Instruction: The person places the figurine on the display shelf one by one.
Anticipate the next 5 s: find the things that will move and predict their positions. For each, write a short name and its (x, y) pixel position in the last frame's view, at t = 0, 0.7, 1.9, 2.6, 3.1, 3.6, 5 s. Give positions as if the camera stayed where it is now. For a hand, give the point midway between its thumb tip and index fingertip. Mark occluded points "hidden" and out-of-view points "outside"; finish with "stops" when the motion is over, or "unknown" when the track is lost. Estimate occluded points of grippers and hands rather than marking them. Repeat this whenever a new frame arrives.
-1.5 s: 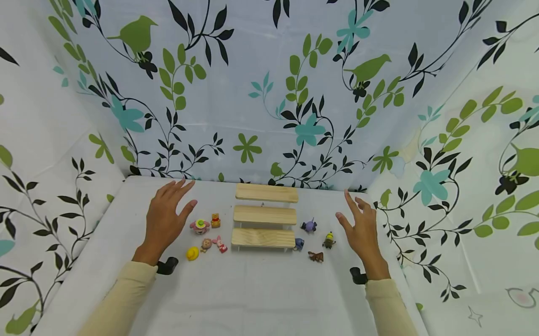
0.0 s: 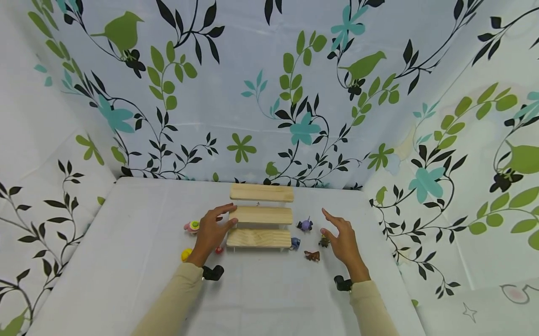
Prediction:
purple figurine: (306, 225) (306, 225) (303, 224) (304, 222) (306, 214) (308, 202) (282, 184)
right hand: (317, 220) (309, 219) (303, 223) (301, 222) (304, 215) (306, 203) (280, 185)

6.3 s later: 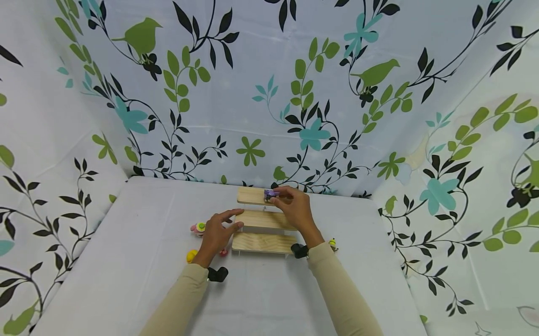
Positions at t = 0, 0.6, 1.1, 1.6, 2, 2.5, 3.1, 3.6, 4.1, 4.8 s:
right hand: (267, 195) (267, 194) (268, 193) (284, 192) (295, 199) (299, 216) (296, 239) (294, 246) (302, 244) (292, 238)

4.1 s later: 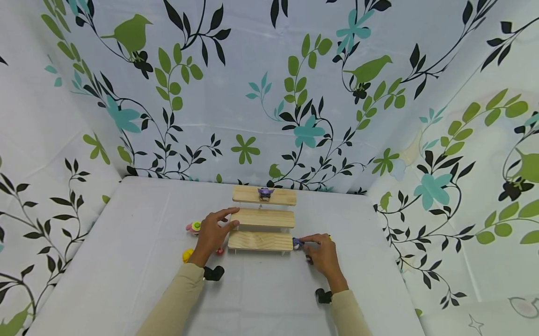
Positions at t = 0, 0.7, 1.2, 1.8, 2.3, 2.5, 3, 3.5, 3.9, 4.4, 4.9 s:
blue figurine: (296, 243) (296, 237) (299, 239) (300, 237) (303, 232) (305, 226) (305, 214) (300, 203) (296, 196) (290, 194) (289, 194)
right hand: (298, 242) (288, 235) (296, 237) (293, 235) (296, 232) (298, 226) (301, 212) (297, 201) (293, 196) (286, 196) (286, 194)

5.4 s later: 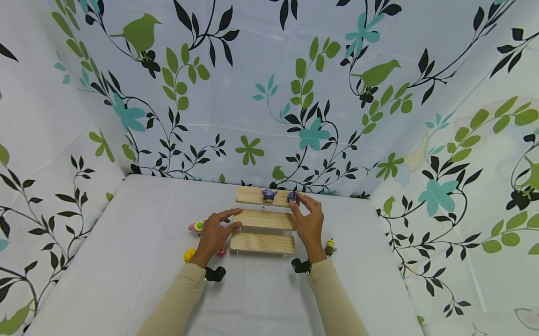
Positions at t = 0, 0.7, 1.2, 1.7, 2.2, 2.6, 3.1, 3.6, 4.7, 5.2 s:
brown figurine: (315, 263) (315, 263) (315, 263) (315, 263) (315, 263) (315, 263) (316, 263) (317, 264) (316, 242) (313, 237)
right hand: (289, 196) (302, 201) (315, 211) (317, 223) (312, 237) (308, 247) (306, 260) (307, 264) (310, 242) (307, 236)

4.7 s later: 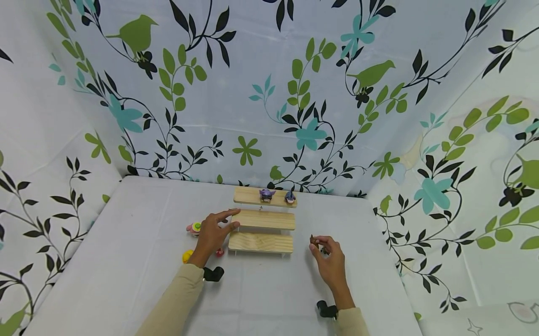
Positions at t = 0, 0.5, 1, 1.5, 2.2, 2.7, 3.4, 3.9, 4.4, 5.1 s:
brown figurine: (314, 241) (311, 236) (302, 226) (295, 221) (289, 219) stops
right hand: (307, 241) (305, 236) (298, 224) (292, 218) (286, 215) (286, 215) (285, 216) (288, 215) (299, 218) (315, 228)

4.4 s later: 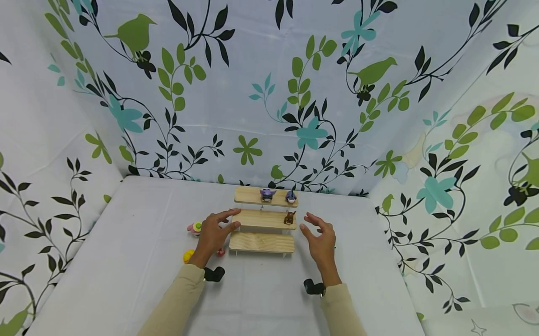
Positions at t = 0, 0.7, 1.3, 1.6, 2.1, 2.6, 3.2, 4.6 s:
yellow and dark green figurine: (329, 245) (329, 245) (329, 245) (329, 245) (328, 244) (327, 243) (326, 242) (317, 233)
right hand: (300, 218) (317, 228) (326, 237) (326, 239) (321, 242) (320, 242) (322, 242) (312, 233)

